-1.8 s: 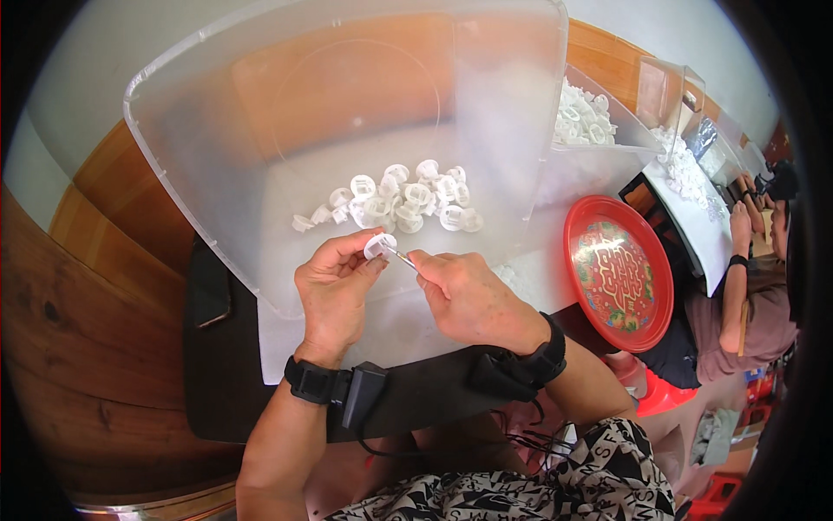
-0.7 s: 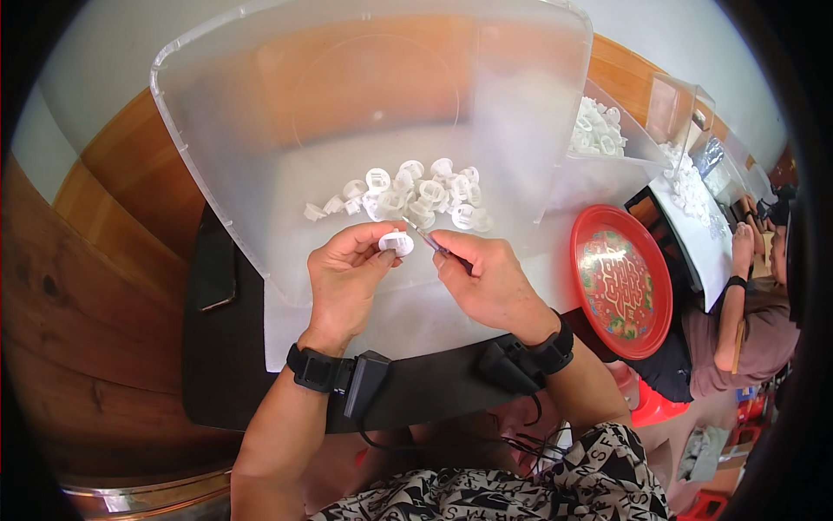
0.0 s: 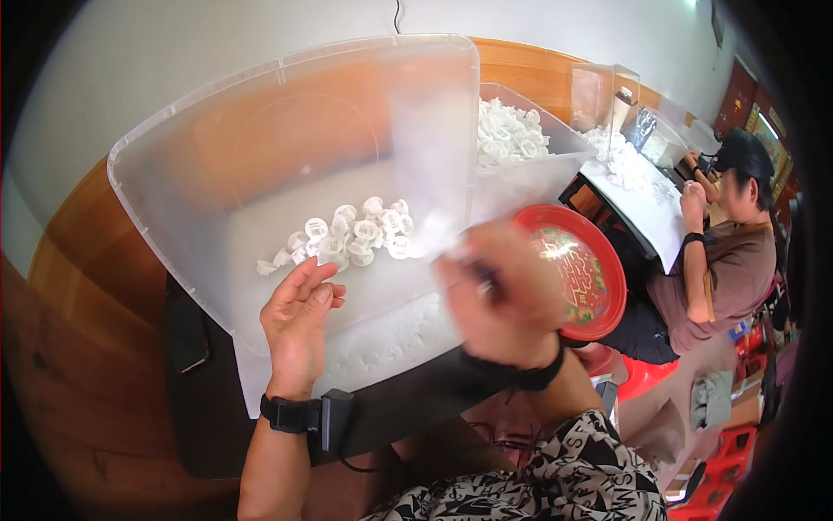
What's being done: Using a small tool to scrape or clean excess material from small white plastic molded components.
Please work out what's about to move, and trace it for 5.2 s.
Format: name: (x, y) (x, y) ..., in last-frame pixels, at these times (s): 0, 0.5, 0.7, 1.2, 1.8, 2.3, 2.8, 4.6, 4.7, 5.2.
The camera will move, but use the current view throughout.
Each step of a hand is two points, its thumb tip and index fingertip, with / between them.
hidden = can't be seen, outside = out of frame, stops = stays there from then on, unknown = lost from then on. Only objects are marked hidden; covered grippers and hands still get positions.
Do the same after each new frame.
small purple-handled scraping knife: (479, 275) (440, 208) (395, 229) (374, 265) (371, 272) (373, 267) (372, 274) (357, 282) stops
white round plastic component: (400, 246) (400, 246) (389, 259) (366, 286) (351, 279) (348, 278) (349, 287) (325, 272) stops
left hand: (321, 291)/(317, 258) (321, 283)/(325, 269) (325, 281)/(331, 269) (345, 287)/(348, 275) (345, 286)/(344, 265) (340, 285)/(337, 260) (347, 296)/(349, 272) (322, 280)/(320, 261) stops
right hand: (445, 264)/(460, 249) (424, 207)/(431, 209) (415, 239)/(417, 237) (379, 280)/(384, 275) (363, 287)/(373, 288) (364, 282)/(375, 285) (364, 287)/(368, 290) (369, 292)/(342, 267) (369, 291)/(343, 268) (371, 291)/(348, 268)

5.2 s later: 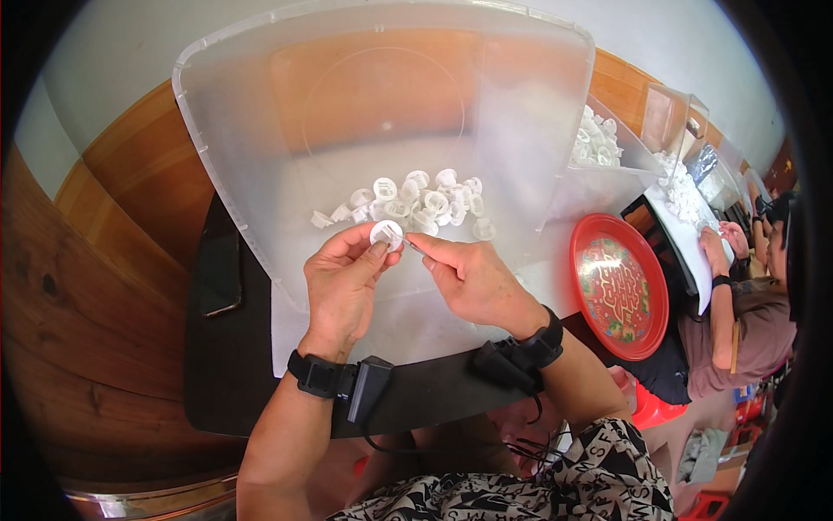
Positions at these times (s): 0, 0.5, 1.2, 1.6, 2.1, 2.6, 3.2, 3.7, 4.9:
small purple-handled scraping knife: (416, 247) (415, 249) (414, 255) (418, 260) (424, 252) (415, 255) (415, 268) (417, 255) (416, 263)
white round plastic component: (387, 236) (386, 237) (395, 246) (402, 252) (383, 233) (386, 234) (403, 257) (392, 245) (402, 255)
left hand: (383, 245)/(383, 224) (383, 244)/(383, 225) (393, 253)/(394, 237) (403, 263)/(403, 245) (384, 247)/(378, 217) (392, 248)/(383, 221) (399, 269)/(398, 246) (391, 256)/(391, 232) (397, 265)/(400, 243)
right hand: (431, 265)/(411, 237) (431, 264)/(413, 238) (435, 275)/(419, 244) (441, 281)/(429, 261) (436, 269)/(419, 254) (428, 276)/(419, 262) (453, 294)/(433, 264) (448, 275)/(433, 251) (453, 286)/(437, 260)

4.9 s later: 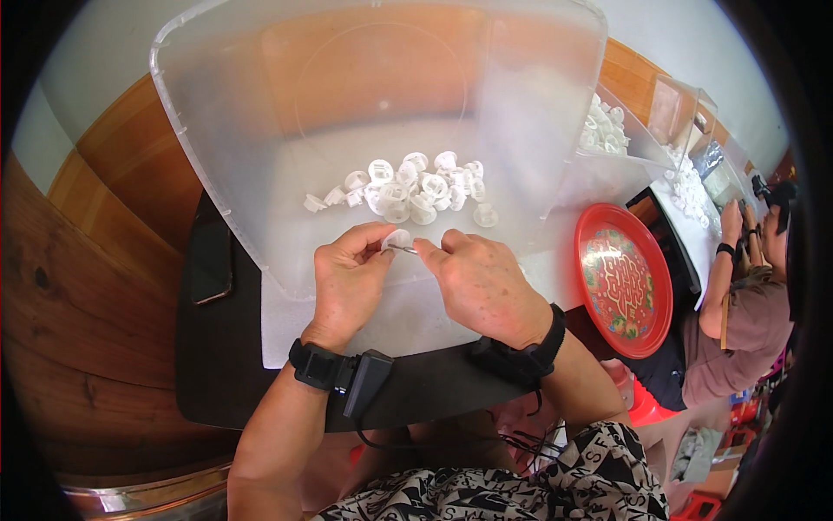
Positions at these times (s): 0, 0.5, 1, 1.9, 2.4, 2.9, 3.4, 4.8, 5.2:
small purple-handled scraping knife: (411, 251) (417, 244) (411, 244) (411, 249) (416, 249) (411, 248) (414, 255) (412, 255) (422, 228)
white round plastic component: (397, 242) (391, 231) (392, 234) (398, 240) (392, 233) (399, 241) (399, 249) (400, 245) (383, 230)
left hand: (391, 252)/(395, 230) (389, 243)/(391, 217) (389, 246)/(393, 220) (393, 254)/(397, 229) (387, 245)/(391, 222) (388, 256)/(394, 232) (390, 264)/(396, 238) (392, 257)/(395, 231) (385, 243)/(383, 215)
right hand: (450, 276)/(433, 248) (441, 264)/(434, 249) (448, 267)/(427, 239) (451, 273)/(429, 246) (432, 266)/(432, 256) (452, 276)/(440, 249) (451, 273)/(438, 250) (452, 278)/(435, 252) (441, 251)/(433, 233)

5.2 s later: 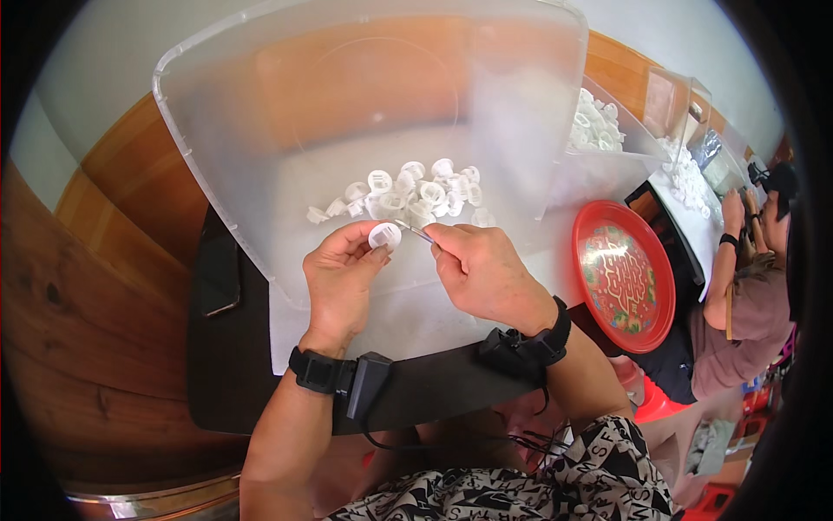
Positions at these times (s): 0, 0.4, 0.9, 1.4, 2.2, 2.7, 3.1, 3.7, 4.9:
small purple-handled scraping knife: (422, 234) (416, 249) (412, 252) (413, 252) (616, 198) (750, 319) hidden hidden hidden
white round plastic component: (384, 237) (378, 236) (382, 237) (376, 235) (584, 179) hidden hidden hidden hidden
left hand: (387, 250)/(384, 223) (381, 247)/(376, 220) (385, 250)/(379, 223) (379, 246)/(377, 221) (375, 249)/(374, 216) (395, 245)/(392, 219) (411, 241)/(410, 221) (401, 242)/(404, 228) (211, 250)/(200, 241)
right hand: (441, 255)/(432, 239) (434, 266)/(430, 258) (428, 269)/(429, 262) (427, 268)/(424, 262) (588, 179)/(607, 169) (770, 229)/(788, 212) (633, 186)/(640, 166) (647, 198)/(646, 176) (699, 289)/(691, 271)

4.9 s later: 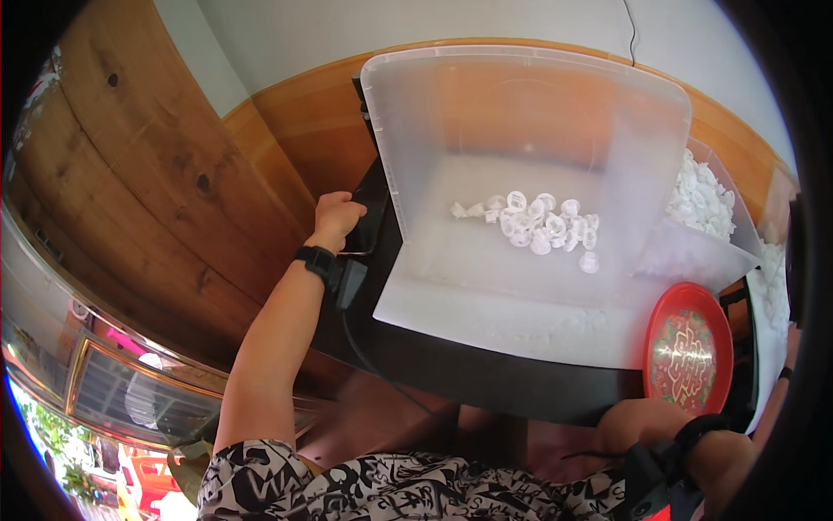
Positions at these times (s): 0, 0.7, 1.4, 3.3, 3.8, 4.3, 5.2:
left hand: (359, 205)/(352, 195) (392, 202)/(366, 193) (350, 203)/(328, 192) (382, 204)/(365, 199) (389, 202)/(368, 197) (344, 146)/(336, 142) (489, 232)/(498, 216)
right hand: (730, 384)/(730, 364) (745, 417)/(742, 399) unknown

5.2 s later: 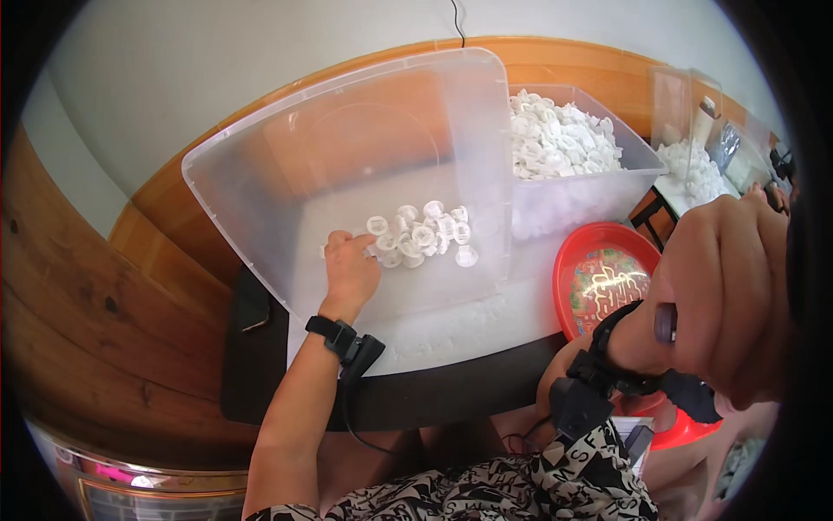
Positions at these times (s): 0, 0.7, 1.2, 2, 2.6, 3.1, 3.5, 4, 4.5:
small purple-handled scraping knife: (665, 322) (411, 225) (418, 258) (412, 270) (389, 272) (390, 274) (390, 276) (389, 275) (398, 285)
white round plastic component: (370, 247) (365, 265) (398, 267) (389, 274) (363, 258) stops
left hand: (367, 261)/(370, 242) (362, 265)/(363, 261) (388, 278)/(390, 266) (382, 281)/(387, 261) (361, 268)/(359, 241) unknown
right hand: (752, 250)/(755, 251) (397, 244)/(398, 246) (409, 273)/(415, 270) (401, 281)/(409, 282) (399, 287)/(384, 254) (407, 288)/(380, 251) (403, 289)/(381, 248) (400, 284)/(378, 257) (400, 277)/(381, 261)

